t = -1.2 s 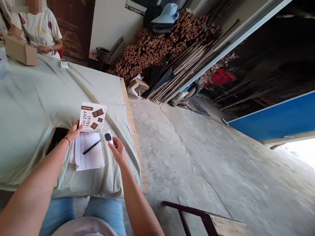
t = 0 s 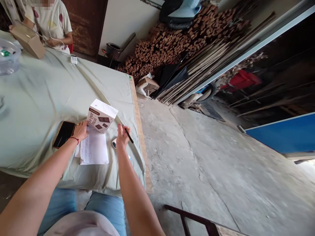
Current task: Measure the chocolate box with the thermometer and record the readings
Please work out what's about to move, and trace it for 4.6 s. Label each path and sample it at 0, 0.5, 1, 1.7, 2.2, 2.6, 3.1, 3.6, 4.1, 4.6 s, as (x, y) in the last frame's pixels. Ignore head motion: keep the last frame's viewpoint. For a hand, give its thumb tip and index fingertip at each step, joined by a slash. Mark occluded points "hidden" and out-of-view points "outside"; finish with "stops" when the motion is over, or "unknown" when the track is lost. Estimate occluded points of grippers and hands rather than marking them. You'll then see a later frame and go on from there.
white chocolate box: (101, 117) (115, 109) (101, 120) (102, 122) stops
black pen: (128, 135) (134, 119) (121, 126) (124, 127) (115, 148) (107, 147) stops
white paper notepad: (94, 148) (96, 149) (97, 177) (95, 161) stops
left hand: (88, 132)/(88, 125) (94, 135)/(93, 134) (101, 152)/(97, 152) (91, 141)/(92, 138) (95, 151)/(95, 144) (95, 153)/(95, 147) stops
right hand: (117, 126)/(117, 126) (120, 113)/(128, 114) (107, 122)/(116, 120) (109, 125)/(115, 120) (105, 144)/(104, 144) (100, 145)/(100, 147) stops

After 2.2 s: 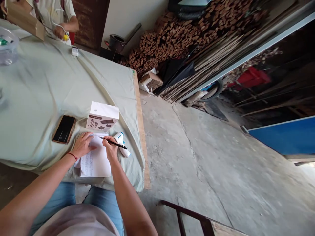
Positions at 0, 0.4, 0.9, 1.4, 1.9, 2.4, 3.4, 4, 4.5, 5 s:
white and blue infrared thermometer: (122, 144) (122, 144) (122, 144) (122, 144) (122, 144) (122, 144) (122, 144) (122, 144) (113, 137) (104, 138)
black pen: (114, 143) (106, 142) (105, 142) (106, 141) (105, 141) (106, 141) (104, 140) (98, 152) stops
left hand: (94, 146)/(95, 138) (94, 147)/(95, 141) (94, 147)/(95, 142) (94, 146)/(95, 141) (94, 146)/(95, 141) (93, 146)/(95, 141) (93, 146)/(95, 141) (93, 126)/(91, 116) (91, 124)/(90, 120) (91, 125)/(90, 121)

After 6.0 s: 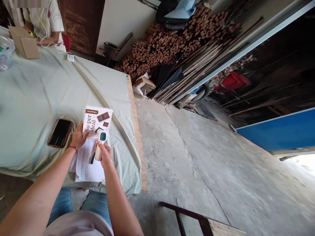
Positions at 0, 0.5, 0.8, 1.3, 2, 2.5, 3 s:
white and blue infrared thermometer: (101, 140) (113, 141) (116, 145) stops
black pen: (93, 157) (93, 157) (93, 157) (99, 154) (102, 146) stops
left hand: (89, 130)/(86, 123) (87, 129)/(82, 121) (87, 129)/(81, 123) (87, 143)/(87, 141) (88, 147)/(90, 145) stops
right hand: (98, 141)/(97, 146) (112, 146)/(116, 143) (104, 146)/(104, 143) (104, 148)/(102, 140) (96, 145)/(96, 144) stops

